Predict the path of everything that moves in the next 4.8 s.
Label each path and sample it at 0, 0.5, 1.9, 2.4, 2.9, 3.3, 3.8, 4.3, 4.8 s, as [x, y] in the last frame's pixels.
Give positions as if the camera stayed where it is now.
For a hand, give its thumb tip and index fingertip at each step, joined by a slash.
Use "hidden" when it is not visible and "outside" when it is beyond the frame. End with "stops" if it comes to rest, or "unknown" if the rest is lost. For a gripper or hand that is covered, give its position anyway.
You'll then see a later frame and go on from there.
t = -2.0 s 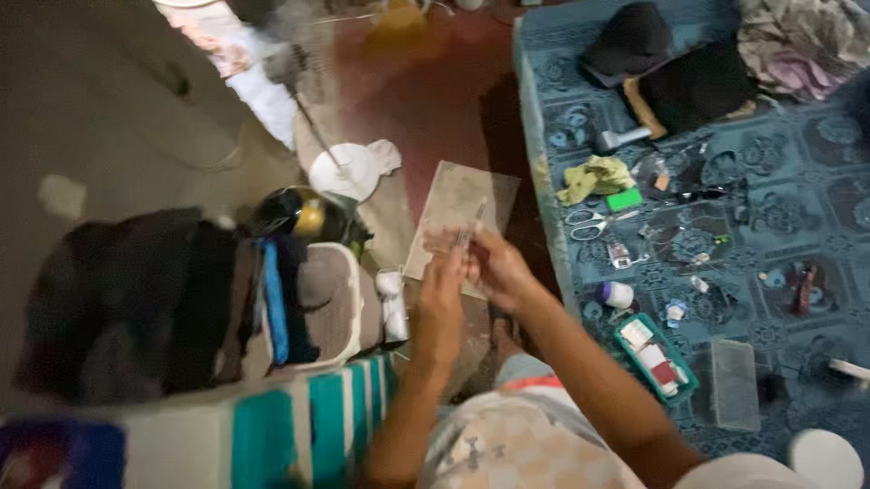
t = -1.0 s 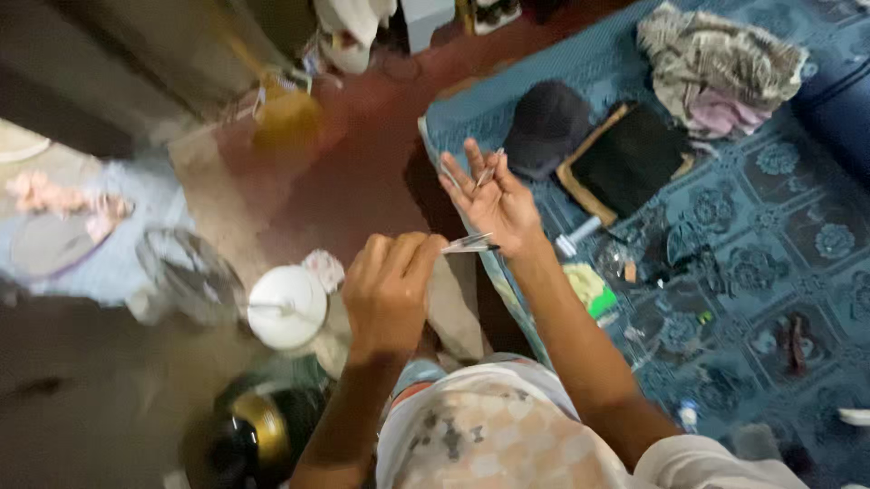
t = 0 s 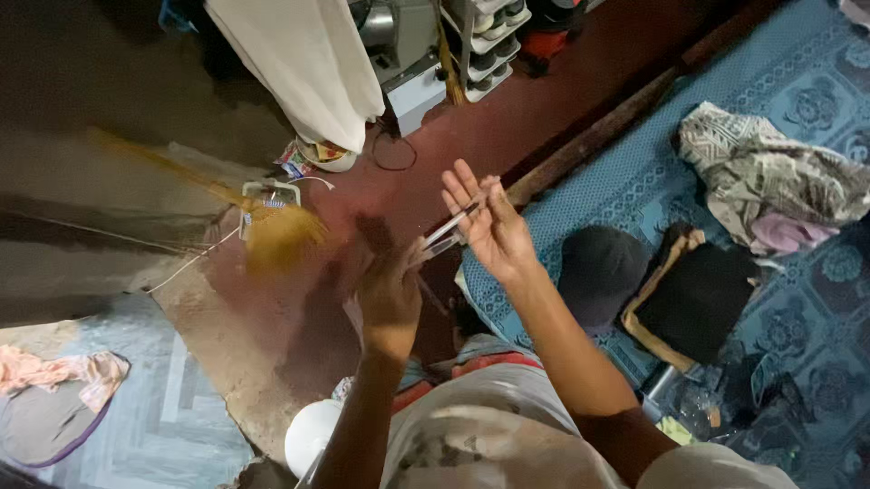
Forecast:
white plastic bucket with wrappers inside: [330, 152] [330, 152] [357, 228] [418, 269] [679, 465] outside outside outside outside
clear plastic pens: [446, 231] [357, 165] hidden [414, 303] [626, 471] [761, 460] outside outside outside
left hand: [412, 260]/[416, 240] [358, 191]/[359, 179] [353, 264]/[353, 264] [392, 317]/[396, 317] [602, 470]/[614, 474] outside outside outside [754, 451]/[750, 443]
right hand: [497, 182]/[487, 185] [361, 126]/[350, 134] [366, 300]/[367, 302] [407, 383]/[406, 379] outside outside outside outside outside

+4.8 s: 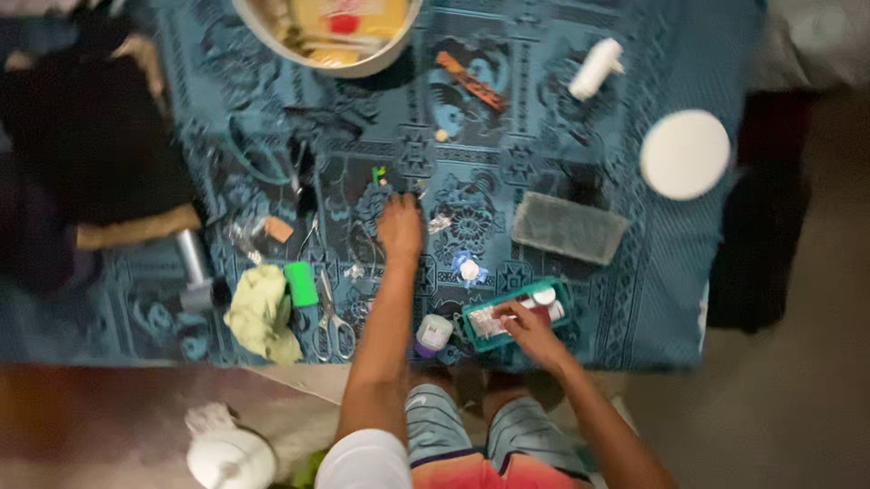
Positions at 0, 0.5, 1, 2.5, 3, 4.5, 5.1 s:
crumpled clear wrapper with orange label: [264, 232] [264, 232] [267, 232] outside [296, 1] hidden hidden
left hand: [417, 210]/[410, 203] [345, 247]/[332, 238] [285, 253]/[283, 256] outside [369, 175]/[373, 162] [410, 208]/[400, 210] [439, 224]/[432, 223]
right hand: [503, 321]/[495, 315] [507, 297]/[501, 294] [469, 291]/[464, 288] [482, 285]/[474, 282] [516, 283]/[508, 280] [526, 287]/[516, 282] [525, 286]/[515, 281]

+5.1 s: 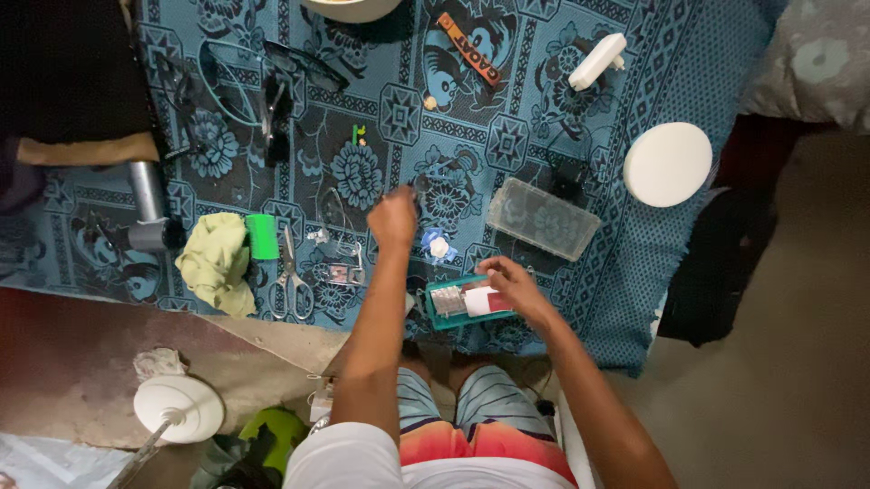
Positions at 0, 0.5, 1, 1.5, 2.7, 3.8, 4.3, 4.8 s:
small clear plastic scrap: [411, 193] [397, 181] [368, 219] [344, 234] [472, 225] [491, 240] hidden hidden
small white blister pack piece: [387, 176] [387, 176] [387, 176] [387, 176] [412, 220] [488, 253] [500, 249] [486, 254]
small thin metal tool: hidden hidden [319, 211] [319, 211] hidden hidden hidden [362, 254]
left hand: [415, 197]/[408, 195] [389, 191]/[390, 192] [368, 220]/[370, 224] [348, 237]/[352, 233] [406, 218]/[400, 210] [400, 205]/[372, 194] [400, 204]/[397, 207] [370, 278]/[371, 279]
right hand: [489, 273]/[481, 267] [466, 253]/[457, 246] [400, 206]/[393, 209] [372, 221]/[369, 223] [492, 206]/[494, 212] [486, 235]/[490, 226] [496, 250]/[495, 240] [482, 253]/[474, 243]

